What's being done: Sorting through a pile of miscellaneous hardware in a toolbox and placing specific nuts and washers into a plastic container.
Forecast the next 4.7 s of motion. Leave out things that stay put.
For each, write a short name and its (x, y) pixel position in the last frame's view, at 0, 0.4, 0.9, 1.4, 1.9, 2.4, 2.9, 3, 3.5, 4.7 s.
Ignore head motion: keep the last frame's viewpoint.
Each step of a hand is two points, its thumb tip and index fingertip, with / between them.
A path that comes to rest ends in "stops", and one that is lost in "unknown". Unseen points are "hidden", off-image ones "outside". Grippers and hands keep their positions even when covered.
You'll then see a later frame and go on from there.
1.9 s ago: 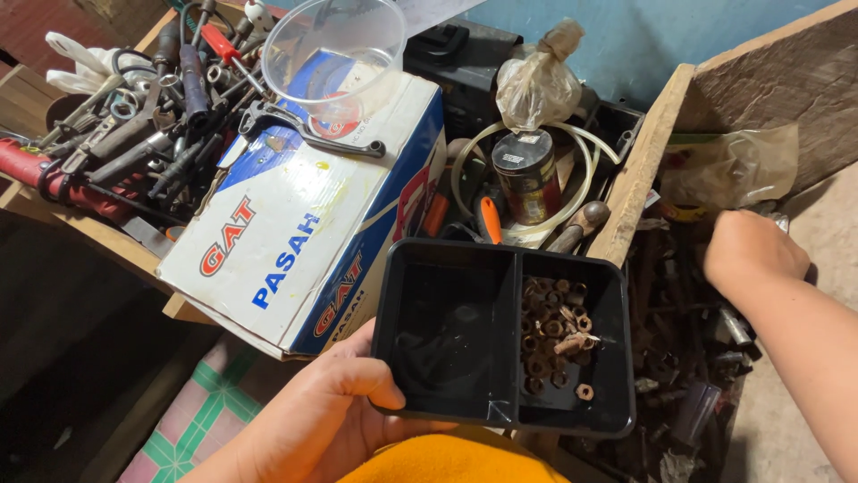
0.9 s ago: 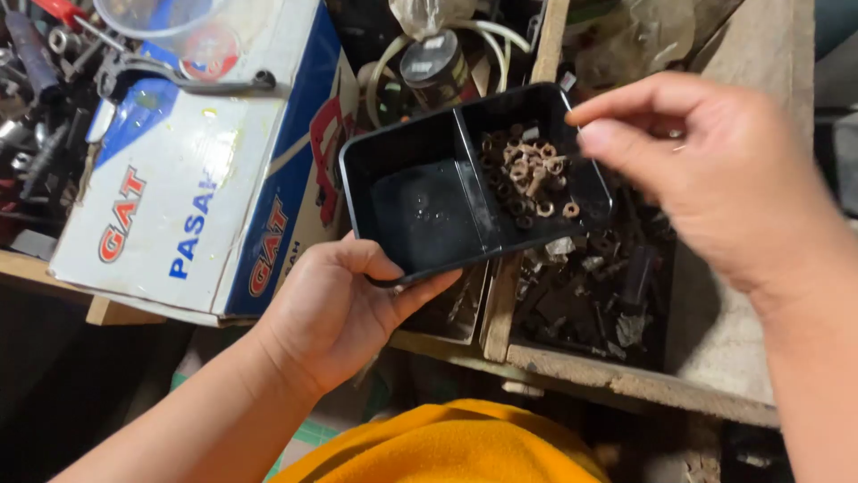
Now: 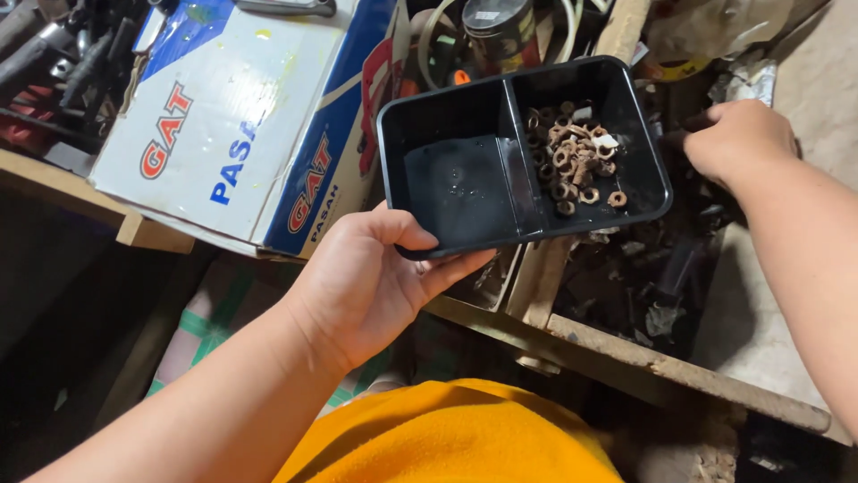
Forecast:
black two-compartment plastic tray: (520, 157) (519, 156) (527, 144) (521, 143) (522, 150) (522, 151) (527, 149) (529, 150) (530, 142) (509, 173)
left hand: (426, 231)/(457, 208) (424, 230)/(450, 209) (433, 220)/(464, 196) (430, 222)/(457, 199) (429, 230)/(462, 194) (427, 231)/(463, 193) (430, 228)/(466, 188) (432, 228)/(468, 187) (433, 221)/(467, 184) (418, 258)/(449, 222)
right hand: (682, 147)/(698, 126) (697, 159)/(706, 149) (641, 209)/(660, 232) (692, 161)/(680, 151) (688, 147)/(692, 116) (690, 98)/(694, 91) (695, 108)/(695, 114) (715, 108)/(707, 119) (709, 88)/(711, 92) (717, 137)/(706, 124)

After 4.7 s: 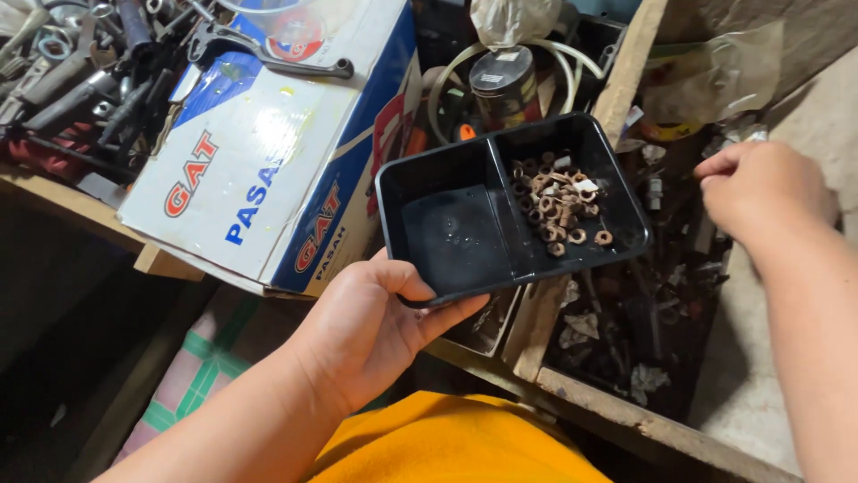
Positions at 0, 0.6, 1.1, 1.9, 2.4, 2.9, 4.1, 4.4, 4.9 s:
long dark metal rod: hidden hidden hidden hidden hidden hidden (778, 263) (714, 194) hidden
left hand: (421, 284)/(452, 251) (428, 291)/(453, 250) (431, 291)/(460, 246) (436, 286)/(462, 264) (435, 295)/(467, 266) (435, 290)/(469, 263) (438, 285)/(472, 264) (439, 286)/(471, 264) (432, 296)/(466, 267)
right hand: (715, 183)/(704, 170) (645, 191)/(676, 170) (678, 186)/(702, 161) (666, 264)/(669, 246) unknown

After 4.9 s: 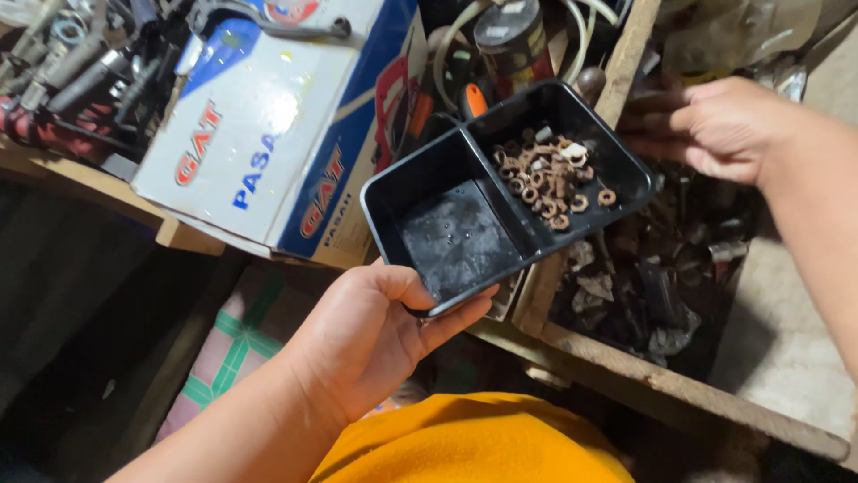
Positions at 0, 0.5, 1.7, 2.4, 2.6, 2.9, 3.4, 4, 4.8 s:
black two-compartment plastic tray: (504, 197) (509, 206) (514, 202) (514, 201) (514, 201) (514, 200) (507, 202) (504, 214) (506, 236)
left hand: (425, 290)/(463, 257) (430, 300)/(473, 270) (433, 293)/(474, 265) (432, 292)/(474, 268) (433, 290)/(472, 272) (433, 291)/(474, 267) (435, 294)/(469, 271) (431, 305)/(475, 266) (417, 306)/(447, 277)
right hand: (662, 128)/(627, 101) (668, 255)/(672, 239) (729, 296)/(676, 290) (694, 288)/(724, 237) (698, 287)/(717, 248) (705, 283)/(707, 237) (710, 284)/(694, 237) (666, 269)/(670, 259) (736, 184)/(724, 214)

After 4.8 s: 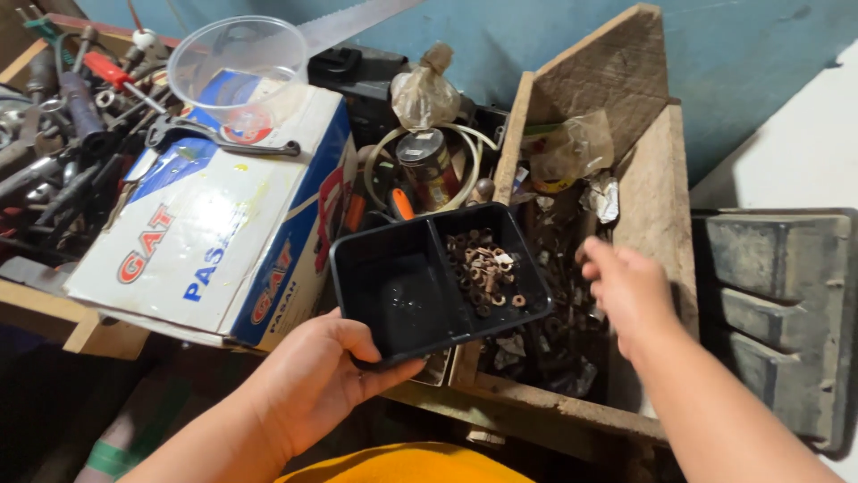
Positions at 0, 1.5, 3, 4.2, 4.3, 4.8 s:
large rusty hex nut: (583, 254) (484, 261) (478, 265) (472, 268) stops
left hand: (372, 347)/(395, 323) (374, 315)/(392, 296) (369, 329)/(398, 311) (361, 328)/(393, 304) (360, 331)/(393, 304) (356, 330)/(390, 294)
right hand: (589, 246)/(587, 268) (576, 259)/(612, 245) (578, 296)/(587, 285) (572, 254)/(572, 247) (589, 250)/(591, 252) (592, 259)/(601, 257)

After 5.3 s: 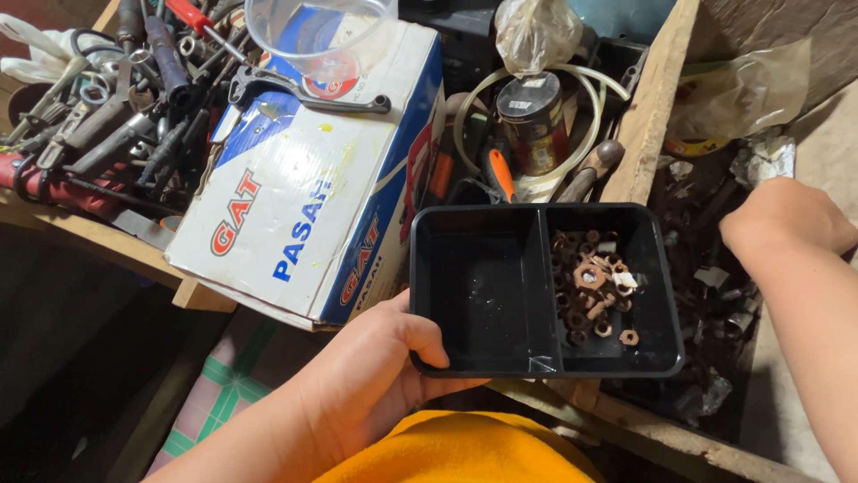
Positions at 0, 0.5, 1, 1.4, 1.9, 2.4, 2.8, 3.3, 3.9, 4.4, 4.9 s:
black two-compartment plastic tray: (544, 291) (557, 212) (537, 260) (533, 266) (530, 259) (522, 257) (525, 253) (521, 251) (524, 251) stops
large rusty hex nut: (590, 275) (609, 194) (588, 239) (575, 237) (569, 228) (559, 223) (561, 218) (557, 216) (559, 218) stops
left hand: (444, 347)/(483, 287) (467, 275)/(482, 254) (446, 333)/(482, 296) (445, 349)/(484, 301) (450, 344)/(482, 320) (450, 341)/(485, 315) (453, 341)/(486, 312) (454, 338)/(485, 315) (453, 341)/(487, 316) (453, 344)/(487, 318) (453, 347)/(491, 312)
right hand: (746, 217)/(768, 214) (838, 77)/(799, 85) outside (708, 253)/(699, 238) (743, 216)/(723, 200) (774, 189)/(755, 178) (657, 277)/(654, 272) (680, 332)/(693, 341) (680, 276)/(700, 259) (686, 276)/(691, 254) (706, 236)/(715, 220)

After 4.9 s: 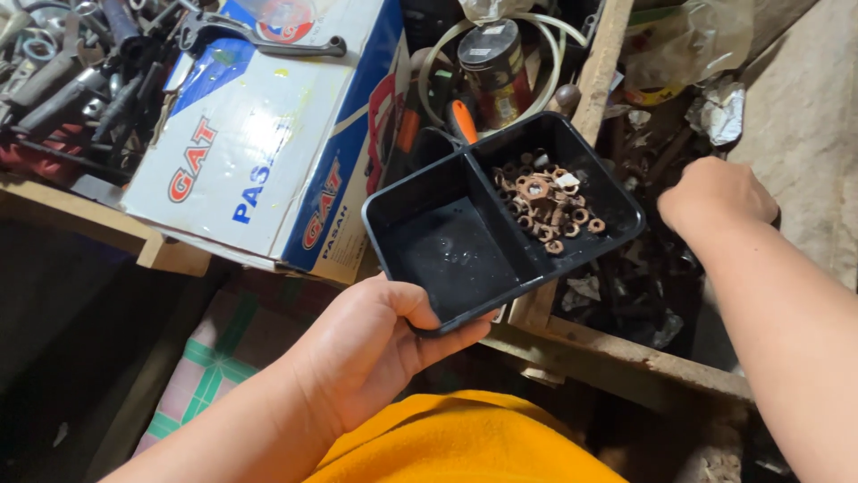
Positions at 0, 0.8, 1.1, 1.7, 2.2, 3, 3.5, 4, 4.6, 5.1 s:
crumpled silver foil scrap: (717, 111) (717, 111) (717, 111) (708, 94) (646, 115) (619, 128) (754, 71) (673, 149) stops
right hand: (680, 203)/(689, 187) (635, 193)/(662, 194) (648, 165)/(680, 153) (657, 155)/(709, 114) (622, 183)/(639, 174) (588, 187)/(606, 196) (760, 64)/(761, 62) (717, 146)/(704, 136) (647, 212)/(630, 190) (656, 186)/(652, 178)

